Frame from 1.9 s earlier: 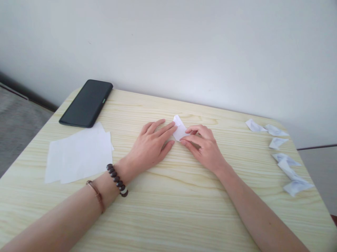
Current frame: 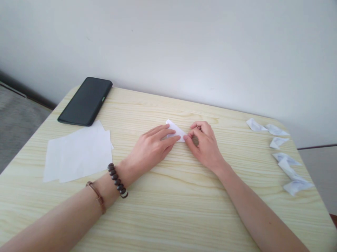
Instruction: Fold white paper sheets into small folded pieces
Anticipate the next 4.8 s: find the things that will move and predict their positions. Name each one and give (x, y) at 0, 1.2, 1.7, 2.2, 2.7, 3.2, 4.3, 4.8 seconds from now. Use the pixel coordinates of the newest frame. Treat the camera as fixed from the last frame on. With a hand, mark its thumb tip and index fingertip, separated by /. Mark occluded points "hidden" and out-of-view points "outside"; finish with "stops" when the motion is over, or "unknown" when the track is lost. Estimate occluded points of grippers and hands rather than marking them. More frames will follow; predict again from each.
right hand: (186, 137)/(188, 139) (186, 137)/(188, 140) (186, 136)/(188, 140) (184, 141)/(188, 137) (193, 141)/(188, 137) (187, 140)/(187, 135) (188, 141)/(183, 134) (184, 140)/(180, 131)

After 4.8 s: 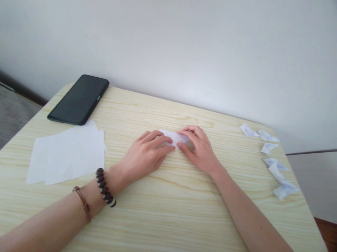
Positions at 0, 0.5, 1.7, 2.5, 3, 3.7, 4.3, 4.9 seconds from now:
small folded white paper: (175, 139) (173, 141) (173, 142) (174, 142) (173, 143) (172, 147) (173, 144) (176, 150)
left hand: (166, 149)/(176, 149) (167, 144)/(168, 134) (168, 144)/(171, 141) (169, 144)/(170, 142) (167, 142)/(166, 140) (168, 141)/(168, 142) (171, 146)/(170, 140) (174, 150)/(174, 143)
right hand: (181, 143)/(177, 134) (177, 146)/(175, 135) (178, 146)/(176, 144) (184, 144)/(180, 143) (180, 145)/(179, 142) (181, 146)/(179, 144) (183, 148)/(182, 145) (188, 149)/(183, 151)

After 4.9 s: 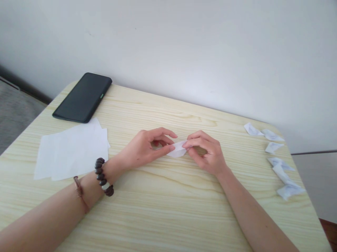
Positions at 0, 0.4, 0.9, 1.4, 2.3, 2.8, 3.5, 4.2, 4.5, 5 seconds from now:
small folded white paper: (177, 148) (176, 151) (177, 146) (176, 152) (177, 150) (178, 146) (177, 140) (175, 134) (175, 135) (175, 136)
left hand: (175, 148)/(176, 141) (174, 149)/(176, 148) (172, 144)/(173, 143) (173, 149)/(174, 151) (171, 145)/(173, 150) (172, 143)/(171, 146) (169, 142)/(173, 144) (166, 138)/(167, 138) (168, 139)/(168, 140) (167, 137)/(168, 136)
right hand: (189, 147)/(184, 149) (186, 152)/(184, 150) (183, 148)/(183, 141) (180, 152)/(180, 154) (187, 150)/(187, 156) (191, 151)/(187, 146) (187, 144)/(181, 143) (185, 141)/(182, 142) (186, 140)/(183, 139) (187, 140)/(180, 134)

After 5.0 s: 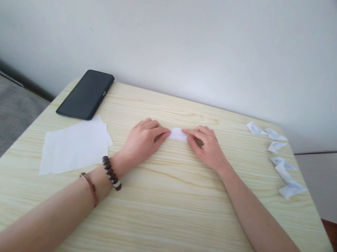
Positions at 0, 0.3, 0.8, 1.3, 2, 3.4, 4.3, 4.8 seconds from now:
left hand: (169, 135)/(170, 134) (170, 135)/(168, 135) (169, 135)/(169, 136) (170, 135)/(171, 134) (173, 142)/(172, 141) (172, 144)/(177, 145) (172, 139)/(174, 139) (174, 142)/(175, 141)
right hand: (189, 138)/(182, 132) (190, 139)/(182, 132) (192, 139)/(180, 132) (192, 140)/(180, 131) (181, 144)/(179, 135) (184, 144)/(184, 140) (183, 143)/(180, 139) (183, 145)/(180, 141)

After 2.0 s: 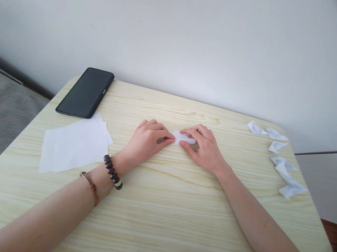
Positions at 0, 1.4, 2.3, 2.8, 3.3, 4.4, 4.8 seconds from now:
small folded white paper: (180, 138) (179, 137) (178, 136) (178, 137) (179, 137) (183, 149) (184, 148)
left hand: (174, 141)/(173, 140) (172, 143)/(178, 144) (173, 138)/(174, 138) (175, 141)/(176, 140) (174, 138)/(172, 139) (180, 147)/(162, 154) (177, 146)/(158, 153)
right hand: (181, 143)/(180, 134) (184, 143)/(184, 139) (184, 143)/(181, 138) (184, 144)/(180, 141) (187, 142)/(183, 140) (189, 145)/(188, 151) (191, 143)/(190, 150)

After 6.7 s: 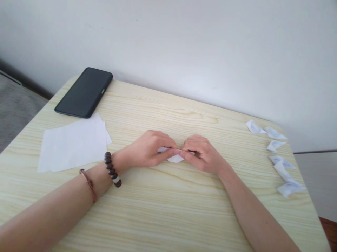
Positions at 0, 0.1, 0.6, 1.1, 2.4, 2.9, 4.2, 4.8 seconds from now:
small folded white paper: (176, 155) (177, 156) (186, 153) (182, 148) (178, 136) (175, 136) (180, 137) (181, 138)
left hand: (178, 153)/(173, 158) (178, 153)/(167, 159) (178, 148)/(162, 160) (177, 143)/(162, 155) (173, 135)/(175, 135) (175, 138)/(178, 134) (172, 138)/(179, 139) (172, 140)/(181, 141)
right hand: (180, 154)/(186, 161) (181, 153)/(188, 161) (191, 147)/(205, 157) (195, 144)/(208, 157) (185, 146)/(188, 139) (186, 144)/(190, 142) (186, 144)/(182, 143) (187, 143)/(189, 142)

